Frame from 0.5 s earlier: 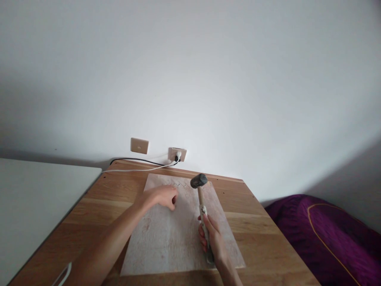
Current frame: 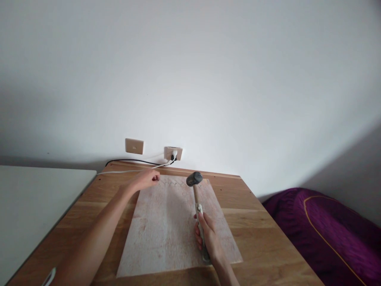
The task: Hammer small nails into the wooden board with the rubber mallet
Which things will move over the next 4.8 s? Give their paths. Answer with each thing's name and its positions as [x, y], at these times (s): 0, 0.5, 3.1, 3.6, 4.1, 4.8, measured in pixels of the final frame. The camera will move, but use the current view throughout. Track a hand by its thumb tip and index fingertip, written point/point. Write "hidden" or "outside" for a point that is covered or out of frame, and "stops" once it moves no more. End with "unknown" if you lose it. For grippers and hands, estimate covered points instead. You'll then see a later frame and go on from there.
rubber mallet: [199, 207] [197, 207] [185, 195] [184, 198] [172, 197] [201, 223]
left hand: [156, 182]/[159, 183] [158, 183]/[161, 186] [161, 185]/[160, 183] [161, 184]/[159, 184] [156, 182]/[162, 174] [152, 179]/[158, 176]
right hand: [200, 211]/[195, 219] [198, 212]/[195, 221] [184, 198]/[181, 207] [183, 201]/[180, 210] [172, 199]/[170, 209] [199, 221]/[187, 232]

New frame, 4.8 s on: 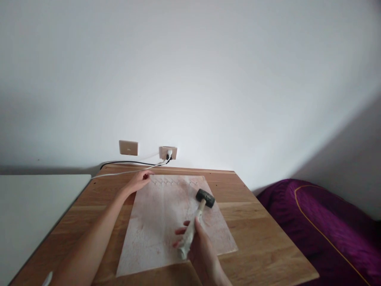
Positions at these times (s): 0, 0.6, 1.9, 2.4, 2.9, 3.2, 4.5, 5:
rubber mallet: [196, 218] [248, 209] stops
pale wooden board: [173, 214] [174, 215] [243, 213] [240, 210] stops
left hand: [148, 180]/[153, 176] [146, 194]/[147, 186] [152, 167]/[160, 166] [128, 182]/[132, 171] [141, 175]/[149, 167] [191, 185]/[188, 190] unknown
right hand: [193, 217]/[183, 228] [206, 253]/[202, 232] [238, 246]/[233, 235] [152, 273]/[143, 249] unknown

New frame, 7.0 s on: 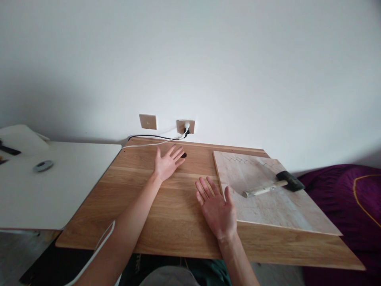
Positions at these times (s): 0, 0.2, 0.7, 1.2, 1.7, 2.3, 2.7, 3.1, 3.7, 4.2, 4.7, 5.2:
pale wooden board: [264, 188] [264, 188] [264, 188] [264, 188] [264, 188] [264, 188] [264, 188] [260, 187] [256, 189] [245, 187] [216, 191] [193, 198]
left hand: [159, 145]/[177, 145] [159, 146]/[177, 144] [159, 147]/[177, 145] [162, 148]/[179, 145] [166, 149]/[182, 146] [180, 155]/[181, 157] [210, 159]/[207, 154] [226, 159]/[222, 152] [223, 160]/[218, 152] [215, 160]/[211, 152] [184, 156]/[185, 155] [164, 154]/[161, 160]
right hand: [227, 184]/[209, 179] [227, 185]/[209, 179] [225, 185]/[211, 178] [176, 188]/[171, 181] [171, 183]/[176, 164] [293, 205]/[305, 198] [304, 222]/[305, 212] [306, 216]/[316, 211] [311, 216]/[313, 212] [308, 221]/[299, 213] [299, 233]/[288, 217] [259, 216]/[256, 208]

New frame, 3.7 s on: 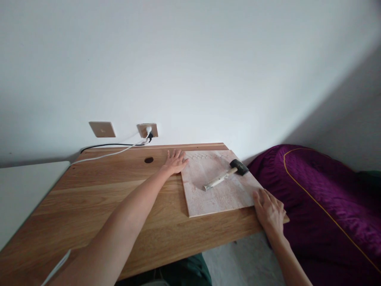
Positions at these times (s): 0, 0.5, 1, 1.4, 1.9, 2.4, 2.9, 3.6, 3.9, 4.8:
pale wooden board: [217, 180] [208, 181] [183, 192] [158, 205] stops
left hand: [188, 159]/[185, 152] [181, 160]/[177, 153] [149, 163]/[151, 160] [125, 164]/[123, 171] [126, 169]/[128, 169] [130, 177]/[132, 174] [130, 178]/[133, 177] stops
right hand: [256, 193]/[258, 189] [254, 198]/[249, 192] [248, 210]/[241, 199] [218, 205]/[216, 198] [213, 209]/[210, 201] [191, 174]/[188, 173] [180, 167]/[182, 168] [172, 168]/[174, 170] [173, 168]/[174, 170] [165, 167]/[169, 169]

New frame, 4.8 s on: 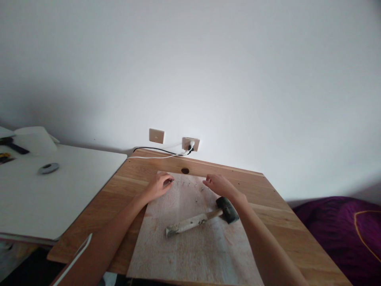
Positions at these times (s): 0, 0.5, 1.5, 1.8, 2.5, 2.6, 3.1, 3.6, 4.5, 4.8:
bunch of small nails: [190, 184] [190, 184] [190, 184] [190, 184] [184, 184] [183, 184] [184, 185] [180, 183] [175, 183] [175, 185]
right hand: [204, 181]/[206, 184] [205, 186]/[201, 181] [198, 186]/[192, 182] [198, 184]/[196, 186] [190, 184]/[188, 182] [188, 184]/[189, 182] [189, 183]/[190, 183] [187, 185]/[179, 178] [177, 181]/[178, 182] [175, 182]/[179, 180]

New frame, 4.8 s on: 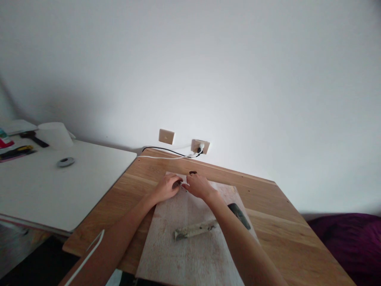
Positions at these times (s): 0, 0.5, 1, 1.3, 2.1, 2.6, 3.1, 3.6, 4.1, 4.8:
pale wooden board: [202, 224] [202, 224] [202, 224] [202, 224] [202, 224] [202, 224] [201, 223] [173, 210] [144, 199] [144, 200]
bunch of small nails: [183, 187] [185, 188] [186, 189] [192, 191] [200, 199] stops
left hand: [177, 185]/[183, 182] [172, 184]/[181, 177] [175, 183]/[181, 182] [180, 190]/[188, 189] [192, 193]/[193, 182] [192, 195]/[201, 186] [162, 245]/[171, 226] [135, 220]/[141, 202] [103, 203]/[108, 195] [107, 181]/[107, 180]
right hand: [184, 184]/[187, 182] [184, 186]/[177, 178] [197, 199]/[194, 190] [211, 196]/[208, 186] [225, 206]/[215, 198] [244, 231]/[241, 215] [249, 253]/[250, 230] [210, 241]/[211, 220] [178, 231]/[179, 211] [191, 232]/[185, 219]

